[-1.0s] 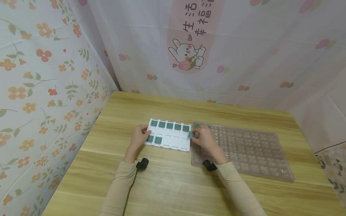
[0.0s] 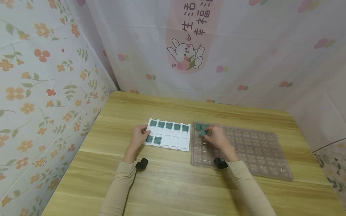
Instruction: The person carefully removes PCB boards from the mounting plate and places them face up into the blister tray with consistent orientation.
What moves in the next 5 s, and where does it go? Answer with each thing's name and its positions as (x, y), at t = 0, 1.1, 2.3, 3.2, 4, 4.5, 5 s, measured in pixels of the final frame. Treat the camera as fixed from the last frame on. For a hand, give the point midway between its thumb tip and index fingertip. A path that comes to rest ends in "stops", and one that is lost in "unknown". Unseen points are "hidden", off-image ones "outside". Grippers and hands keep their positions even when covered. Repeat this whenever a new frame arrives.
small green square PCB: (204, 133) (213, 127) stops
right hand: (207, 134) (218, 129) (218, 130) (218, 130) (216, 130) (213, 130) (210, 132)

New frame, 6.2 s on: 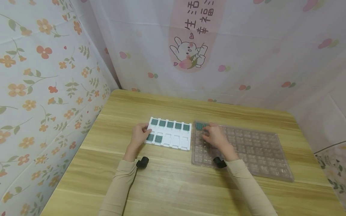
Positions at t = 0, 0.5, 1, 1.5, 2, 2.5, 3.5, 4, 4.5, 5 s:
right hand: (204, 134) (201, 134) (197, 135) (192, 136) (187, 137) (179, 137) (170, 138) (166, 138) (163, 139) (162, 140)

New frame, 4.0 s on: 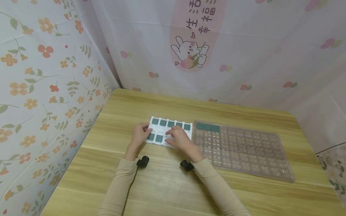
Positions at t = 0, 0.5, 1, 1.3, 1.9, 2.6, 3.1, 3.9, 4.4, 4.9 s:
small green square PCB: (159, 139) (159, 139) (159, 139) (159, 139) (159, 138) (159, 138) (162, 137) (169, 136) (172, 135) (175, 133)
right hand: (167, 138) (164, 138) (163, 139) (162, 139) (162, 139) (162, 139) (165, 138) (172, 136) (175, 136) (177, 134)

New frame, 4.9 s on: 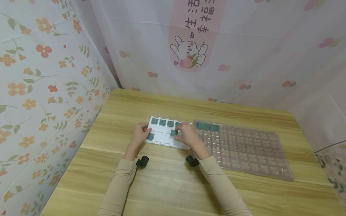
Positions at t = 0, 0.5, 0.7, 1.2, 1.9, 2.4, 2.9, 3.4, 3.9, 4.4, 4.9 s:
small green square PCB: (174, 133) (178, 133) (179, 132) (182, 132) (186, 131) (190, 132) (196, 132) (199, 132) stops
right hand: (177, 134) (181, 134) (182, 133) (185, 133) (188, 133) (193, 134) (198, 133) (202, 133) stops

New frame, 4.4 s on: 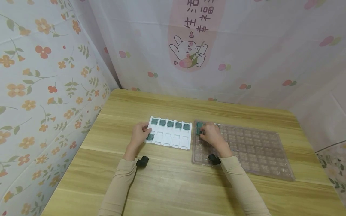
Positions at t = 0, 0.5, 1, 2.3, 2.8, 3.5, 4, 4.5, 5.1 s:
right hand: (203, 134) (202, 134) (199, 133) (190, 135) (185, 135) (176, 136) (170, 136) (165, 136) (160, 137)

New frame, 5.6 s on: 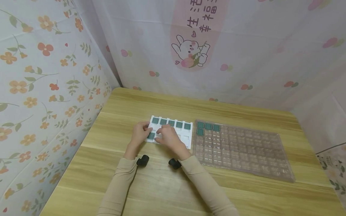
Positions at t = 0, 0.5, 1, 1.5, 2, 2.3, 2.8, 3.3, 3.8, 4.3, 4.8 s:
small green square PCB: (151, 136) (151, 136) (151, 136) (151, 136) (151, 136) (151, 136) (153, 136) (160, 135) (166, 133) (172, 132) (179, 131)
right hand: (157, 137) (155, 137) (154, 137) (154, 138) (154, 138) (155, 138) (157, 138) (163, 136) (169, 134) (175, 133) (181, 133)

